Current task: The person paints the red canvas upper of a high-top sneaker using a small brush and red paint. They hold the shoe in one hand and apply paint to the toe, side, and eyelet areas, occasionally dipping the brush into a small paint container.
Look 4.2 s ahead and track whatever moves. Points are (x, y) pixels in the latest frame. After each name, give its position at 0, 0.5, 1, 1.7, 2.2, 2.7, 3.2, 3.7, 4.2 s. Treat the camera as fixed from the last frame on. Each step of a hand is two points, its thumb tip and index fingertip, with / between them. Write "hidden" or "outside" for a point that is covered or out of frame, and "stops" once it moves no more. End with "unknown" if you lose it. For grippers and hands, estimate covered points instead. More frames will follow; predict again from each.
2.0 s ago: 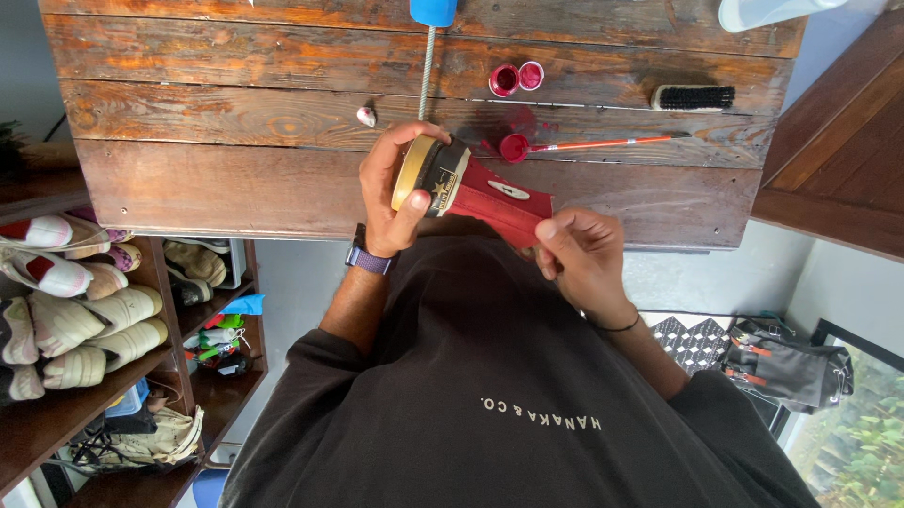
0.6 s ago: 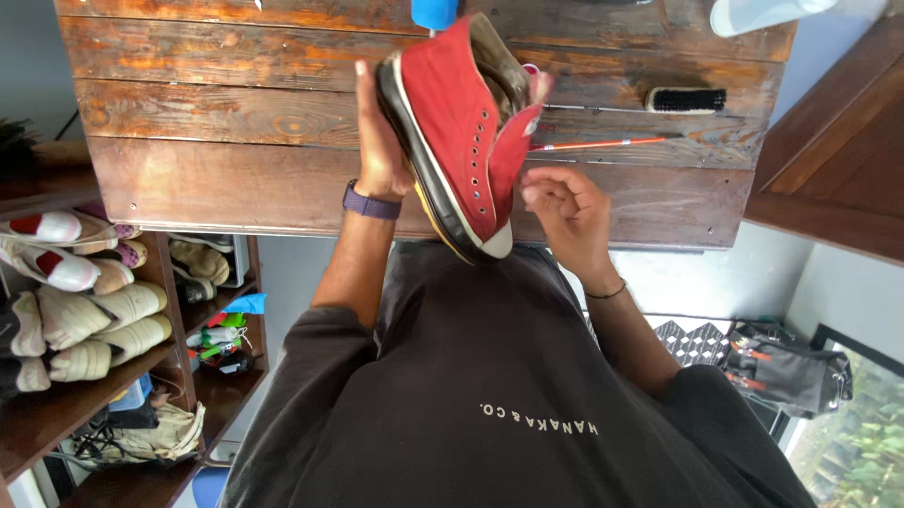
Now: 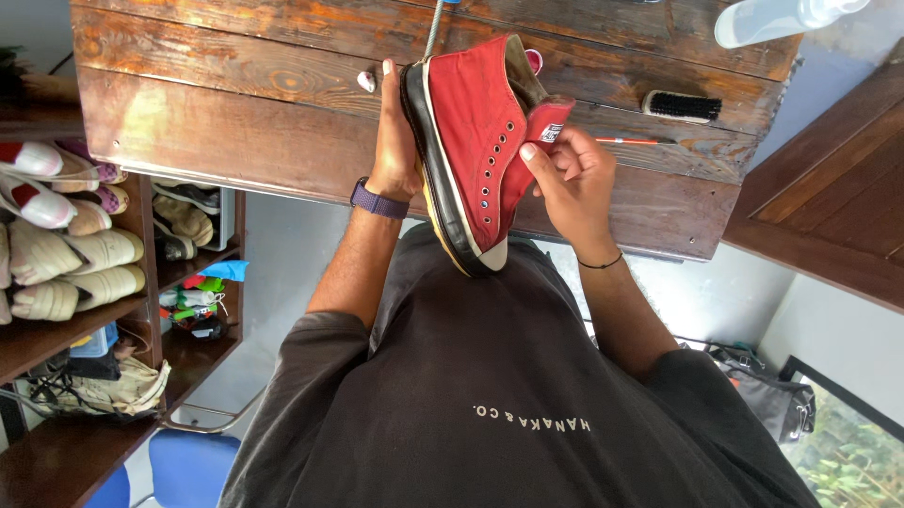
red high-top sneaker: (470, 145) (482, 160) (452, 96) (424, 83) (423, 83) (425, 83) (428, 83) (421, 79) (414, 83)
left hand: (387, 64)/(436, 59) (441, 140)/(455, 129) (431, 125)/(385, 57) (450, 149)/(415, 97) (436, 154)/(400, 94) (438, 159)/(406, 94) (442, 156)/(409, 91) (420, 121)/(400, 77) (381, 94)/(398, 86)
right hand: (526, 148)/(535, 144) (542, 160)/(555, 151) (554, 75)/(563, 79) (444, 105)/(475, 105) (452, 92)/(473, 109) (454, 95)/(474, 100) (464, 99)/(493, 104) (597, 138)/(581, 151) (558, 126)/(550, 129)

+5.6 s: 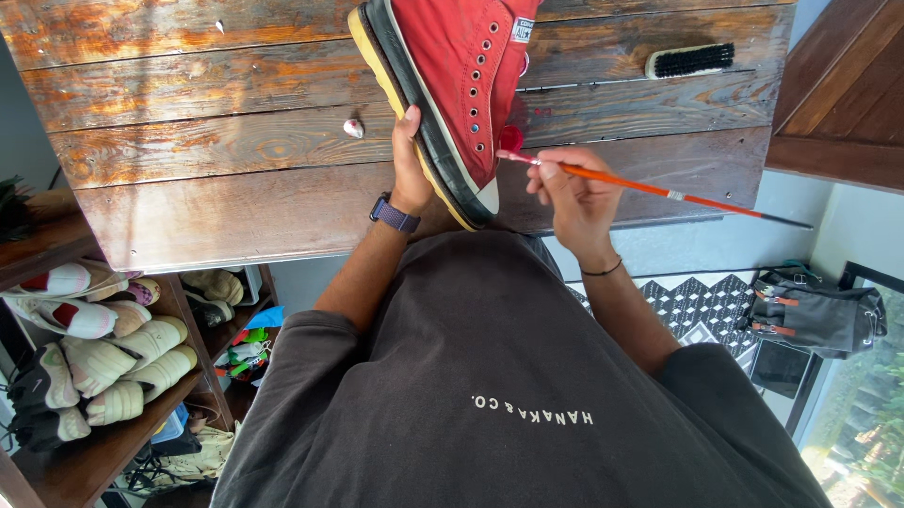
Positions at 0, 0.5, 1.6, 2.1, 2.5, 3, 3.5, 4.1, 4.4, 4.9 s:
red high-top sneaker: (444, 85) (442, 81) (436, 83) (432, 83) (429, 79) (403, 78) (408, 78) (415, 77) (417, 76) (405, 68)
orange-handled paintbrush: (654, 190) (636, 252) (651, 265) (667, 254) (663, 259) (641, 158) (610, 172) (665, 196) (656, 227) (623, 249)
left hand: (411, 104)/(413, 76) (401, 106)/(399, 70) (396, 111)/(399, 74) (396, 111)/(401, 76) (392, 110)/(397, 75) (381, 112)/(384, 84) (370, 105)/(388, 86) (372, 89)/(406, 73) (366, 81)/(400, 67) (351, 78)/(389, 61)
right hand: (548, 162)/(544, 158) (512, 193)/(515, 184) (513, 202)/(511, 200) (515, 208)/(515, 208) (517, 202)/(517, 199) (541, 146)/(543, 142) (531, 152)/(529, 145) (546, 154)/(545, 147) (516, 176)/(516, 159) (491, 189)/(488, 188)

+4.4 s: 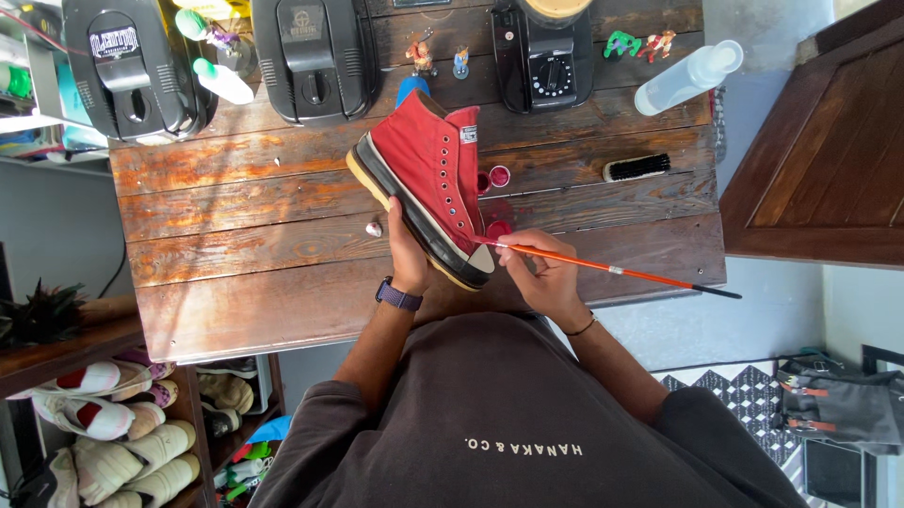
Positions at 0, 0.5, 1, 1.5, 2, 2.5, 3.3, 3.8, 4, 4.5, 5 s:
red high-top sneaker: (424, 185) (415, 179) (413, 181) stops
orange-handled paintbrush: (605, 268) (588, 283) (583, 301) (573, 306) (581, 309) (566, 315) (578, 309) (603, 291) (604, 288) (603, 297) (599, 302)
left hand: (386, 189)/(411, 181) (376, 187)/(403, 176) (375, 189)/(401, 178) (372, 191)/(397, 178) (378, 192)/(389, 177) (383, 195)/(382, 177) (380, 195)/(378, 175) (367, 194)/(400, 176) (364, 190)/(394, 178) (364, 194)/(392, 181) (369, 191)/(399, 177)
right hand: (502, 248)/(500, 236) (482, 258)/(479, 257) (483, 256)/(475, 255) (483, 257)/(473, 257) (487, 261)/(477, 261) (486, 262)/(473, 260) (490, 257)/(478, 253) (493, 257)/(485, 254) (492, 260)/(484, 259) (493, 259)/(486, 256) (488, 264)/(481, 263)

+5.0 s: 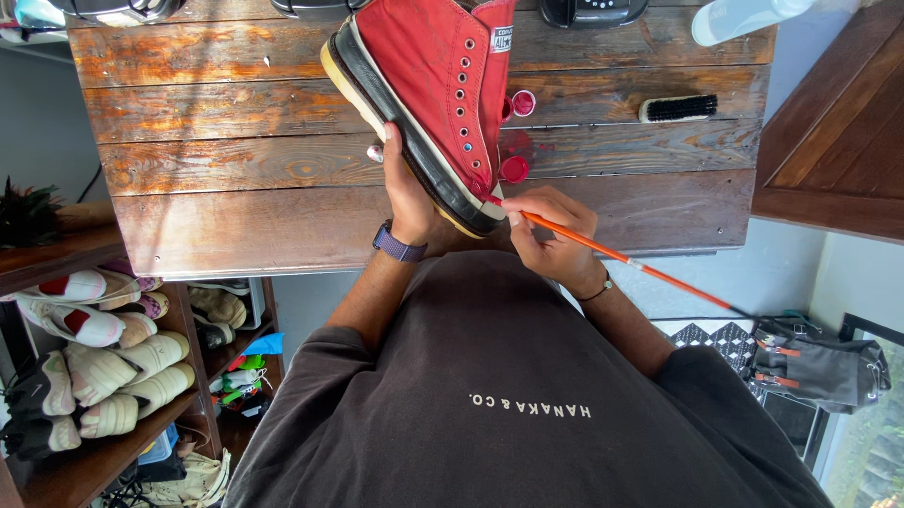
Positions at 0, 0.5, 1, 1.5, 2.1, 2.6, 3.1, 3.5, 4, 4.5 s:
red high-top sneaker: (425, 99) (432, 102) (419, 108) (434, 113) (455, 117) (474, 105) stops
orange-handled paintbrush: (630, 262) (621, 268) (638, 195) (594, 203) (641, 234) (617, 247) (617, 246) (611, 247) (612, 256) (624, 249)
left hand: (379, 107)/(415, 93) (387, 112)/(425, 99) (389, 114)/(395, 97) (404, 120)/(401, 101) (418, 123)/(419, 104) (430, 118)/(426, 92) (431, 112)/(420, 85) (433, 112)/(419, 87) (432, 111)/(416, 86) (427, 115)/(417, 90)
right hand: (510, 207)/(502, 205) (506, 203)/(499, 201) (546, 172)/(545, 169) (534, 182)/(531, 176) (532, 185)/(528, 182) (507, 188)/(498, 180) (505, 195)/(497, 191) (505, 196)/(495, 192) (509, 199)/(497, 196) (515, 197)/(501, 195)

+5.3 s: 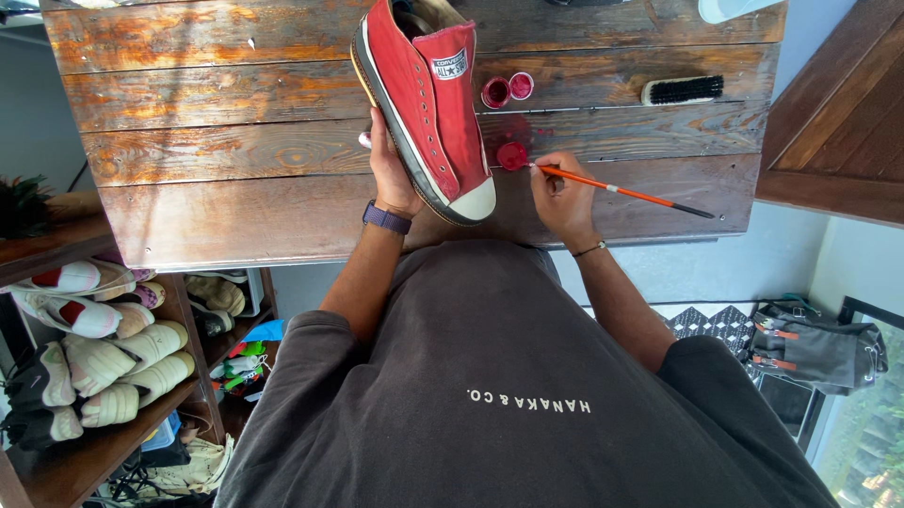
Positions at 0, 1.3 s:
red high-top sneaker: (425, 104) (454, 95)
orange-handled paintbrush: (614, 189) (593, 237)
left hand: (369, 97)/(423, 91) (396, 91)/(440, 89)
right hand: (537, 165)/(539, 163) (492, 185)/(480, 177)

